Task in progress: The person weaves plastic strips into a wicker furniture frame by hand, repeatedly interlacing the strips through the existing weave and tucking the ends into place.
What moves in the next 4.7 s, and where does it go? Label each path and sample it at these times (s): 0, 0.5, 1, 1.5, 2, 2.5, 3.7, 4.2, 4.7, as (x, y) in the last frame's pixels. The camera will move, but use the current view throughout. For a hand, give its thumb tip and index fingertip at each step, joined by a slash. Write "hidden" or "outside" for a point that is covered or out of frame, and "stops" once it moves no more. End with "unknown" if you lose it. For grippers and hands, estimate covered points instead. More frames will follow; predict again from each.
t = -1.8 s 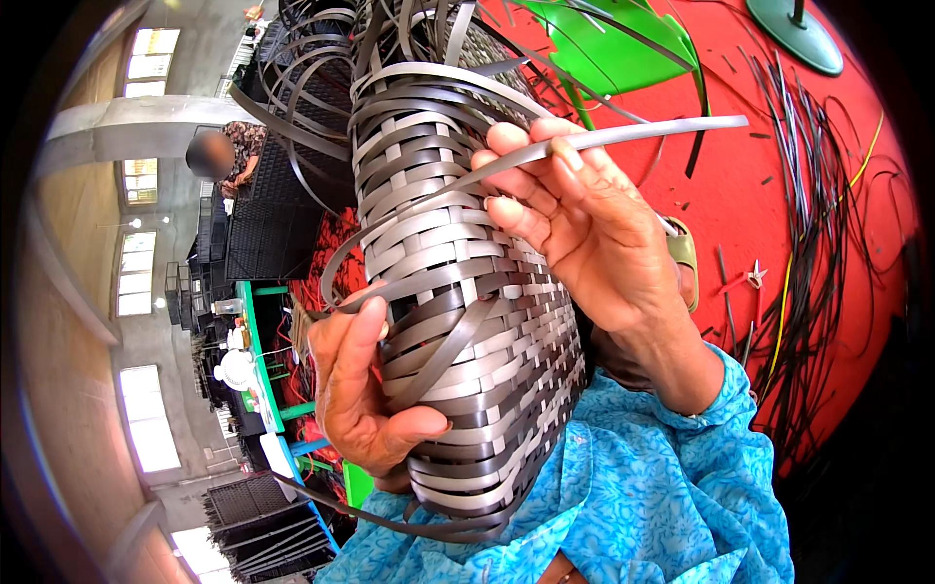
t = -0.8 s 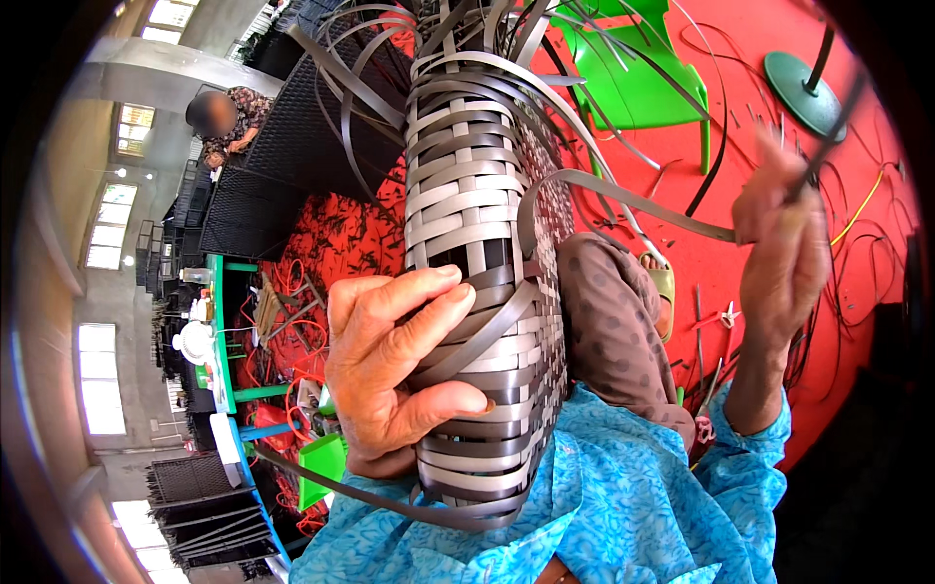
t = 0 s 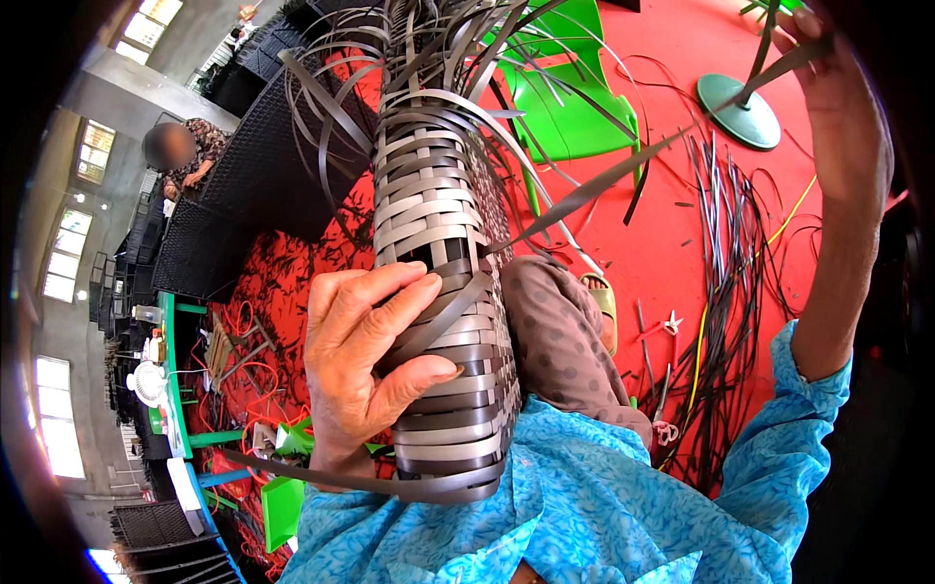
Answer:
woven wicker furniture frame: (438, 248) (445, 240) (451, 241) (455, 239) (423, 252) (426, 258) (418, 282) (402, 284) (409, 268)
dark gray plastic strip: (643, 155) (670, 157) (644, 162) (665, 163) (600, 259) (549, 245) (406, 252) (395, 250) (441, 257)
left hand: (466, 375)/(429, 284) (463, 372)/(424, 280) (464, 372)/(424, 279) (467, 375)/(425, 280) (451, 378)/(427, 290) (421, 283)/(413, 253) (362, 278)/(347, 258) (424, 308)/(414, 281) (455, 296)/(467, 267)

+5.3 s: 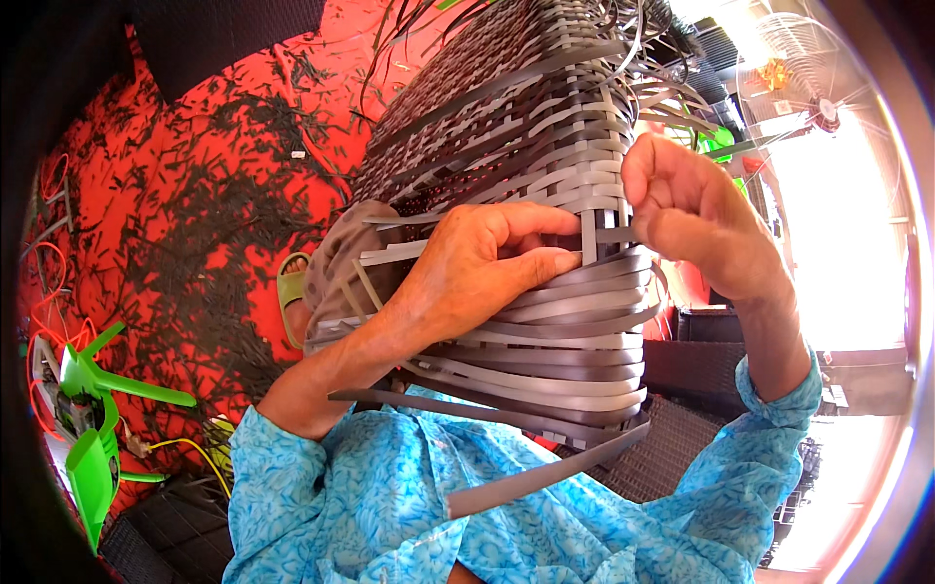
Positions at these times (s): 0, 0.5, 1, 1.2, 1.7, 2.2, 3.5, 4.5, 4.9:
woven wicker furniture frame: (526, 197) (524, 182) (488, 181) (466, 185) (479, 195) (489, 203) (492, 206) (455, 198) (478, 202)
dark gray plastic strip: (617, 235) (570, 216) (541, 203) (487, 191) (562, 237) (567, 239) (568, 232) (572, 235) (530, 231)
left hand: (562, 261)/(567, 237) (538, 215)/(533, 228) (529, 249)/(515, 236) (540, 273)/(521, 258) (530, 267)/(526, 254) (531, 267)/(536, 251) (525, 257)/(537, 243) (544, 238)/(548, 241) (472, 232)/(477, 235)
right hand: (650, 230)/(643, 202) (623, 203)/(617, 172) (559, 204)/(559, 191) (509, 208)/(520, 200) (554, 219)/(552, 208) (555, 206)/(570, 210) (553, 205)/(540, 198) (552, 230)/(557, 211) (600, 165)/(593, 130)

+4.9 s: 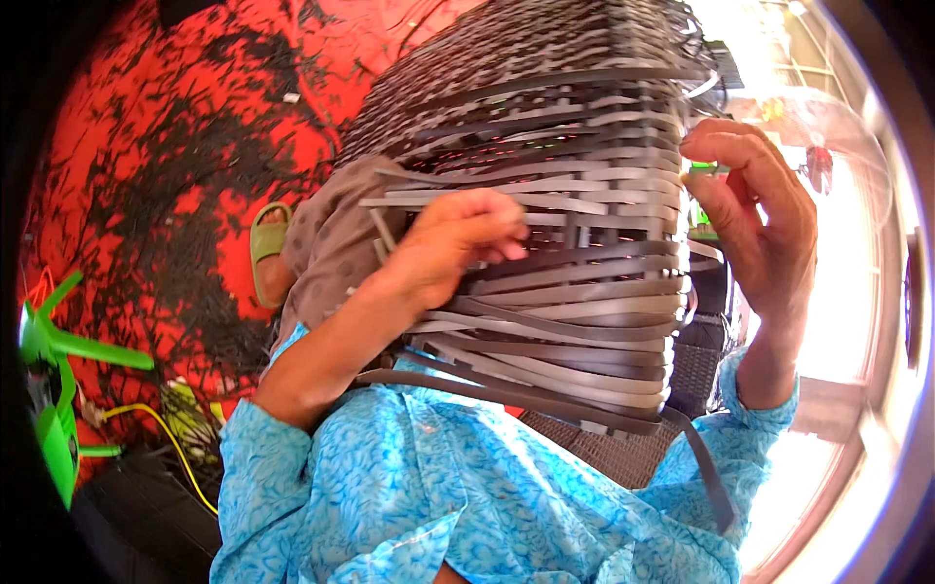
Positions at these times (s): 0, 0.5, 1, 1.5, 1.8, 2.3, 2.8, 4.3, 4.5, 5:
woven wicker furniture frame: (555, 190) (575, 195) (589, 204) (610, 204) (612, 207) (631, 214) (652, 227) (613, 229) (605, 223) (625, 240)
dark gray plastic strip: (562, 220) (450, 194) (402, 169) (409, 149) (613, 218) (622, 223) (635, 230) (620, 209) hidden hidden
dark brown plastic strip: hidden hidden hidden hidden hidden hidden hidden (642, 212) (646, 199) (688, 108)
left hand: (517, 213)/(518, 216) (290, 166)/(298, 170) (276, 169)/(282, 173) (258, 145)/(250, 140) (601, 200)/(622, 186) (642, 241)/(660, 224) (644, 247)/(665, 220) (661, 186)/(680, 175) (701, 186)/(715, 170) unknown
right hand: (681, 189)/(685, 159) (675, 256)/(679, 238) (658, 266)/(645, 241) (639, 238)/(637, 218) (636, 230)/(635, 211) (616, 256)/(626, 241) (671, 233)/(669, 215) (586, 269)/(597, 245) (591, 259)/(597, 232) (620, 234)/(614, 208)

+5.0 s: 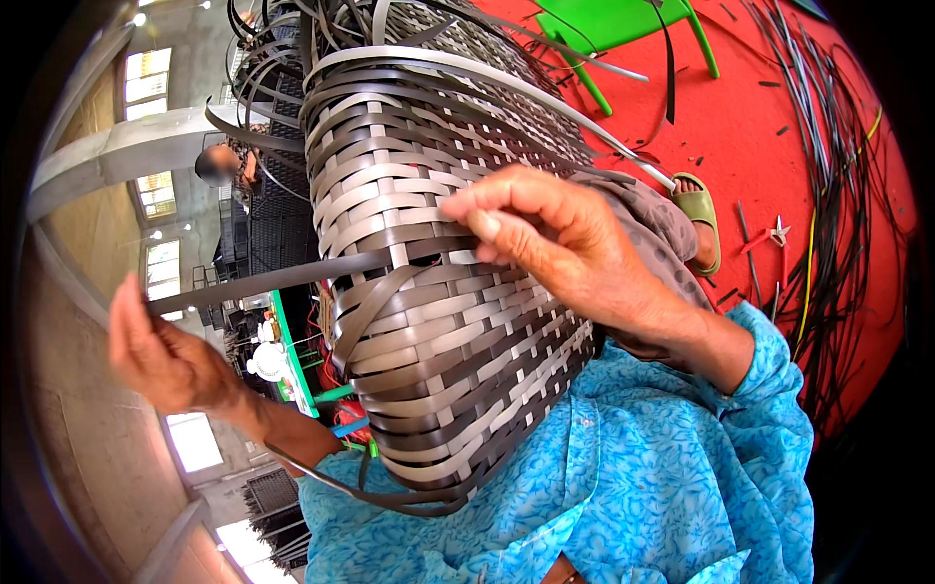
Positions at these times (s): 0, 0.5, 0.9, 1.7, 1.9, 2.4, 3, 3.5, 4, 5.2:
woven wicker furniture frame: (438, 248) (408, 351) (399, 295) (419, 287) (433, 289) (454, 269) (444, 272) (456, 270) (450, 275) (430, 279)
dark brown plastic strip: (270, 279) (86, 189) (259, 135) (331, 102) (290, 158) (293, 272) (292, 268) (295, 267) (290, 279) (403, 258)
left hand: (137, 302)/(122, 280) (61, 228)/(46, 208) (376, 331)/(339, 291) (343, 353)/(345, 306) (368, 333)/(340, 290) (360, 292)/(334, 272) (365, 298)/(337, 279) (324, 288)/(313, 278) (319, 293)/(312, 287) (361, 291)/(361, 271)
right hand: (470, 220)/(443, 204) (127, 233)/(154, 296) unknown

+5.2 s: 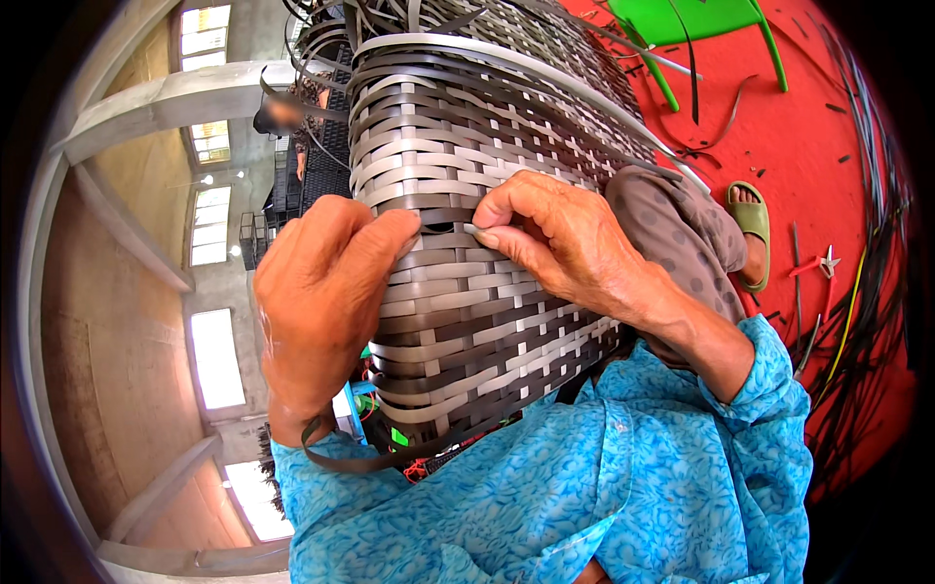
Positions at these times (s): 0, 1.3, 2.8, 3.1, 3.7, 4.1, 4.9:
woven wicker furniture frame: (467, 241) (450, 240) (427, 222) (436, 256) (457, 262) (446, 258) (431, 266)
dark brown plastic strip: (443, 216) (398, 213) (398, 213) (391, 202) (378, 205) (319, 208) (276, 256)
light gray plastic strip: (450, 239) (398, 248) (423, 246) (399, 259) (441, 245) (439, 233) (417, 247)
left hand: (396, 243)/(397, 223) (356, 245)/(357, 260) (383, 287)/(387, 258) (390, 289)/(396, 260) (418, 286)/(411, 254) (410, 280)/(403, 255) (415, 308)/(403, 261)
right hand: (489, 239)/(493, 219) (474, 250)/(441, 228) (390, 173)/(378, 159) (374, 219)/(378, 198) (379, 199)/(336, 198) (328, 209)/(326, 198) (292, 255)/(293, 266)

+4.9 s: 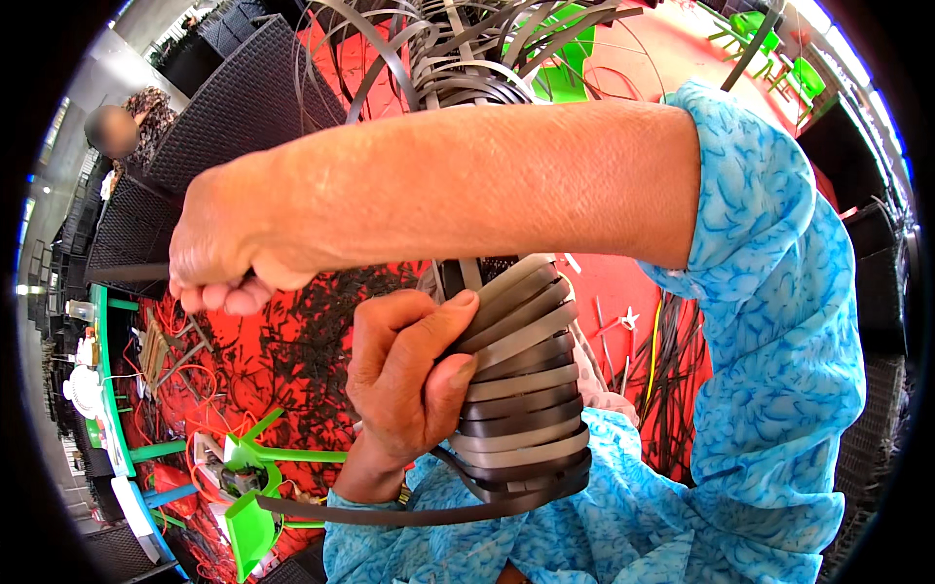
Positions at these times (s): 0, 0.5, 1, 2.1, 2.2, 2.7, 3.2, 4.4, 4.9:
woven wicker furniture frame: (504, 299) (507, 304) (476, 247) (476, 254) (478, 258) (476, 262) (466, 268) (476, 247) (478, 282)
dark brown plastic strip: (146, 272) (357, 277) (542, 197) (585, 237) (590, 239) (551, 247) (493, 247) (391, 290) (281, 276)
light gray plastic strip: (508, 276) (505, 277) (514, 275) (512, 279) (510, 282) (477, 287) (477, 287) (431, 315) (385, 283)
left hand: (477, 347)/(460, 294) (489, 343)/(454, 259) (484, 353)/(469, 276) (485, 343)/(469, 294) (485, 345)/(470, 302) (443, 293)/(433, 267) (397, 258)/(389, 281) (262, 303)/(273, 306) (205, 284)/(222, 290)
right hand: (173, 277)/(175, 295) (152, 297)/(160, 319) (588, 54)/(602, 105) (657, 231)/(678, 235) (657, 235)/(671, 239) (596, 245)/(607, 260) (544, 254)/(542, 225) (552, 351)/(527, 291) (320, 272)/(360, 264)

